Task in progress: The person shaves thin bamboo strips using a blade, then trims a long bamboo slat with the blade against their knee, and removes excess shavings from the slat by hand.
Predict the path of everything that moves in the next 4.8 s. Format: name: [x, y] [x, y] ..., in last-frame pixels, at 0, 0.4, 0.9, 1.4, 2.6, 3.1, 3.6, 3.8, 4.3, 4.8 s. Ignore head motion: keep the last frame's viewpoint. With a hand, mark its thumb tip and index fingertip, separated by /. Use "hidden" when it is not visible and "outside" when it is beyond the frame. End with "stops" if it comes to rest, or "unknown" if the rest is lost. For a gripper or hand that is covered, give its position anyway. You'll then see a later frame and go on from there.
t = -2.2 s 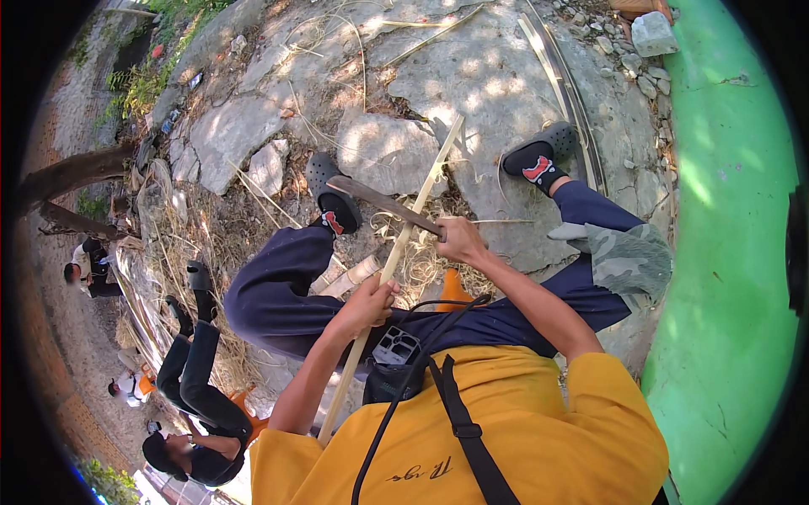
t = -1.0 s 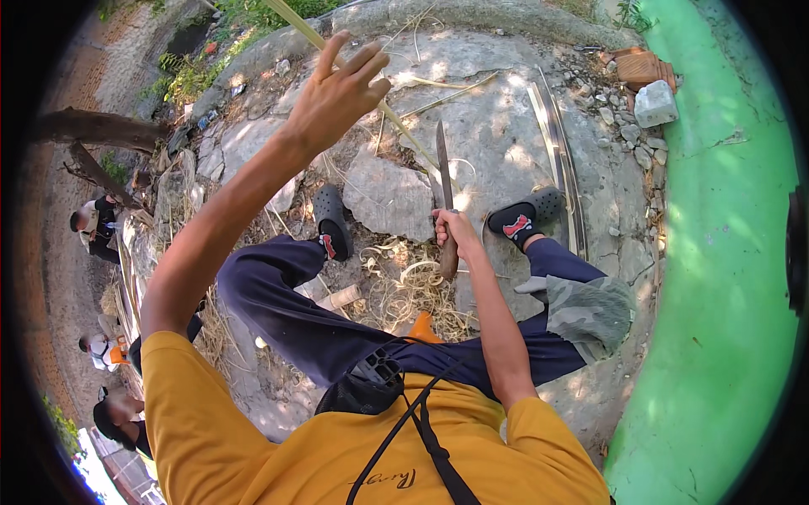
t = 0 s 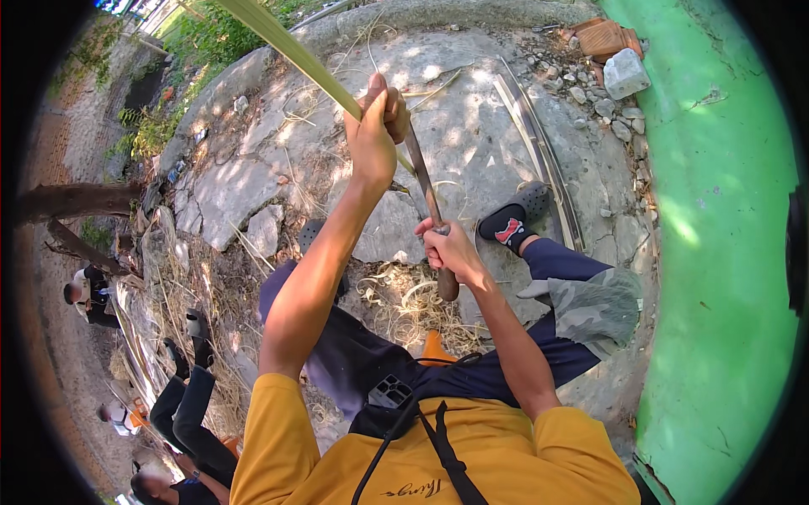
machete with brown handle: [430, 202] [427, 209] [432, 218] [422, 216] [423, 211] [372, 236] [352, 228] [377, 238] [379, 242] [371, 239]
long bamboo slat: [363, 116] [367, 142] [362, 142] [333, 144] [305, 132] [232, 169] [212, 204] [214, 209] [223, 228] [214, 243]
left hand: [382, 79]/[382, 106] [370, 92]/[370, 132] [357, 91]/[359, 133] [326, 96]/[328, 134] [308, 91]/[308, 126] [224, 124]/[229, 161] [191, 164]/[207, 198] [195, 173]/[211, 207] [198, 189]/[217, 225] [190, 213]/[207, 246]
right hand: [424, 232]/[421, 233] [422, 238]/[426, 242] [432, 238]/[434, 243] [421, 235]/[423, 243] [416, 227]/[419, 235] [374, 261]/[379, 263] [354, 259]/[360, 264] [379, 262]/[382, 266] [381, 270]/[385, 274] [374, 264]/[380, 268]

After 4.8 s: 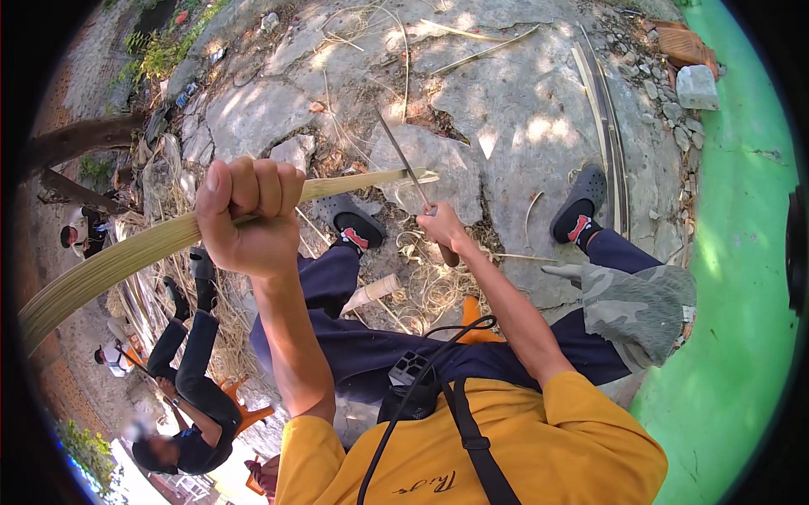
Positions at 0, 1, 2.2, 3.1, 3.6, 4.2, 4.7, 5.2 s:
machete with brown handle: [417, 187] [407, 195] [415, 195] [379, 186] [389, 186] [371, 184] [396, 185] [428, 188]
long bamboo slat: [247, 211] [222, 211] [219, 208] [218, 221] [215, 224] [216, 224] [218, 222] [224, 214]
left hand: [208, 168]/[234, 212] [178, 167]/[208, 208] [171, 169]/[208, 205] [177, 194]/[207, 225] [171, 197]/[202, 229] [168, 200]/[202, 233] [176, 193]/[207, 227] [182, 184]/[212, 219]
right hand: [418, 216]/[422, 220] [414, 230]/[417, 232] [418, 224]/[421, 229] [387, 226]/[394, 228] [390, 222]/[398, 224] [387, 219]/[393, 216] [405, 217]/[410, 215] [429, 215]/[432, 221]

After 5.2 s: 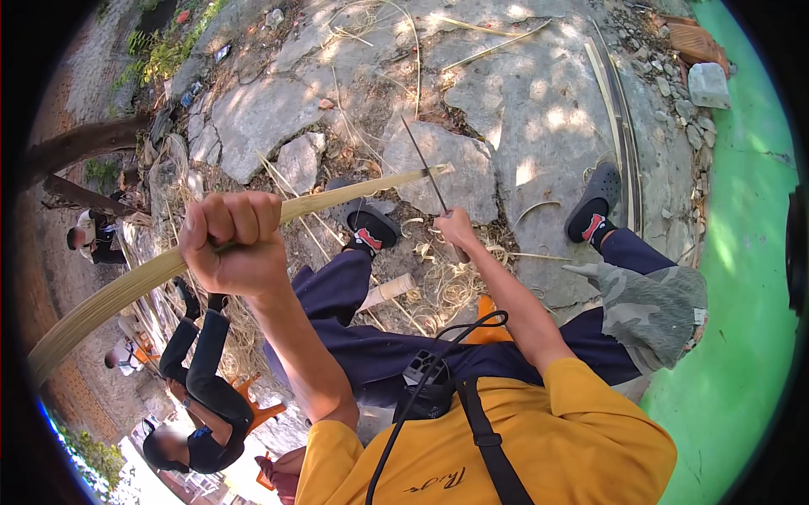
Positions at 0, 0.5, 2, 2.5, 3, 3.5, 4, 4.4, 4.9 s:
machete with brown handle: [434, 187] [429, 188] [434, 194] [455, 198] [473, 212] [461, 236] stops
long bamboo slat: [230, 236] [239, 233] [227, 235] [229, 224] [248, 156] [181, 146] [178, 173] [303, 128] [296, 166]
left hand: [183, 209]/[218, 241] [194, 205]/[229, 238] [185, 205]/[218, 240] [187, 181]/[219, 217] [251, 145]/[244, 141] [134, 210]/[144, 186] [119, 219]/[119, 172] [216, 108]/[230, 90] [182, 153]/[183, 125]
right hand: [435, 215]/[439, 221] [427, 214]/[432, 220] [433, 226]/[435, 228] [454, 226]/[458, 231] [487, 237]/[485, 229] [507, 154]/[502, 133] [595, 186]/[592, 158] [598, 191]/[603, 169] [589, 208]/[598, 175]

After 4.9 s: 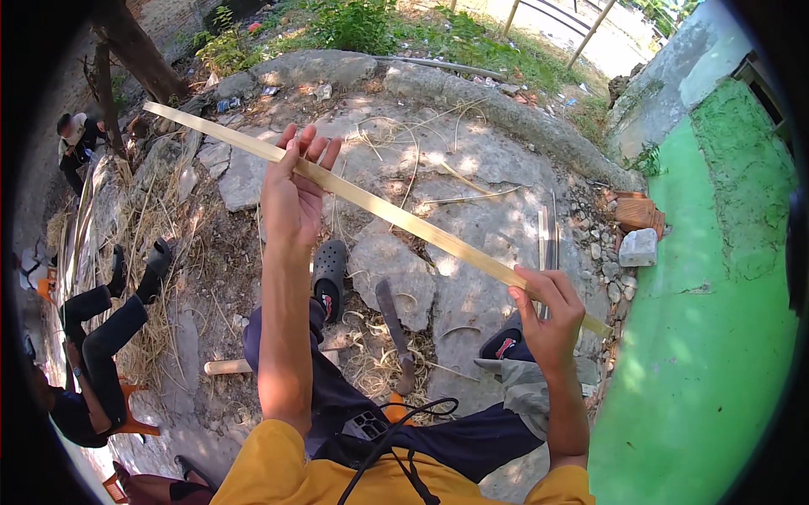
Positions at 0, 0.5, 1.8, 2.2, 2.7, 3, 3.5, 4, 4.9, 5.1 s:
long bamboo slat: [367, 201] [336, 176] [394, 157] [601, 125] [521, 178] [434, 159] [385, 232] [388, 234] [369, 225] [362, 226]
left hand: [286, 142]/[293, 126] [269, 135]/[290, 123] [300, 138]/[268, 140] [336, 135]/[289, 124] [344, 143]/[304, 127] [394, 193]/[385, 155] [416, 236]/[416, 220] [418, 242]/[416, 230] stops
right hand: [514, 287]/[522, 266] [517, 282]/[515, 271] [521, 267]/[517, 277] [583, 225]/[569, 236] [561, 243]/[555, 254] [536, 252]/[535, 256] [518, 267]/[532, 250] [532, 262]/[535, 256] [527, 255]/[529, 257] [533, 250]/[530, 252]

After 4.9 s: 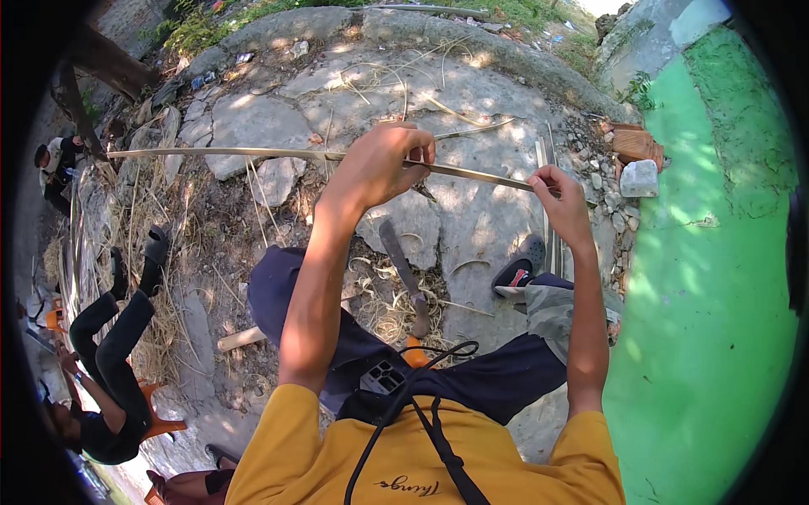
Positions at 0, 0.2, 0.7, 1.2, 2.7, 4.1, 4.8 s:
machete with brown handle: [406, 274] [406, 274] [406, 274] [406, 274] [408, 280] [435, 256] [446, 312]
long bamboo slat: [367, 158] [359, 160] [353, 162] [335, 172] [329, 193] [334, 163] [350, 156]
left hand: [423, 166]/[426, 156] [420, 164]/[423, 157] [416, 168]/[419, 158] [391, 152]/[388, 142] [367, 146]/[364, 135] [385, 118]/[371, 109] [409, 112]/[404, 102]
right hand: [533, 176]/[535, 178] [539, 170]/[535, 174] [567, 158]/[557, 159] [550, 183]/[546, 186] [418, 297]/[431, 286] [460, 282]/[476, 275] [481, 331]/[496, 321]

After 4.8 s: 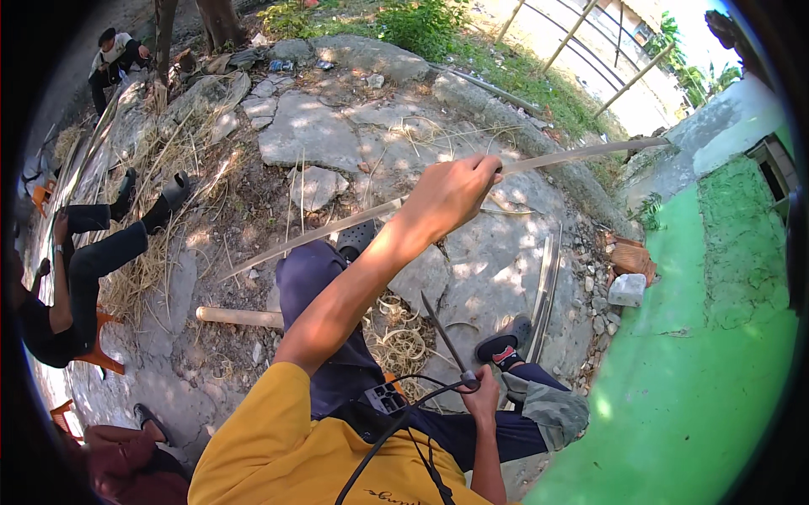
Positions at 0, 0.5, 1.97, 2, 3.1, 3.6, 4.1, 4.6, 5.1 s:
machete with brown handle: [450, 346] [577, 323] [497, 313] [495, 313] [481, 319] [457, 326] [452, 303] [446, 308] [441, 307]
long bamboo slat: [436, 189] [427, 224] [425, 336] [424, 336] [465, 343] [468, 340] [467, 317] [471, 324] [487, 310]
left hand: [492, 175]/[491, 167] [494, 181]/[491, 183] [442, 345]/[432, 317] [431, 353]/[420, 324] [468, 344]/[458, 361] [463, 342]/[446, 355] [466, 323]/[454, 337] [437, 348]/[424, 357] [459, 321]/[449, 341]
right hand: [461, 380]/[478, 375] [534, 356]/[547, 360] [486, 363]/[505, 364] [486, 362]/[505, 363] [495, 367]/[504, 360] [487, 368]/[500, 360] [482, 349]/[494, 340] [479, 347]/[490, 338] [476, 354]/[485, 344]

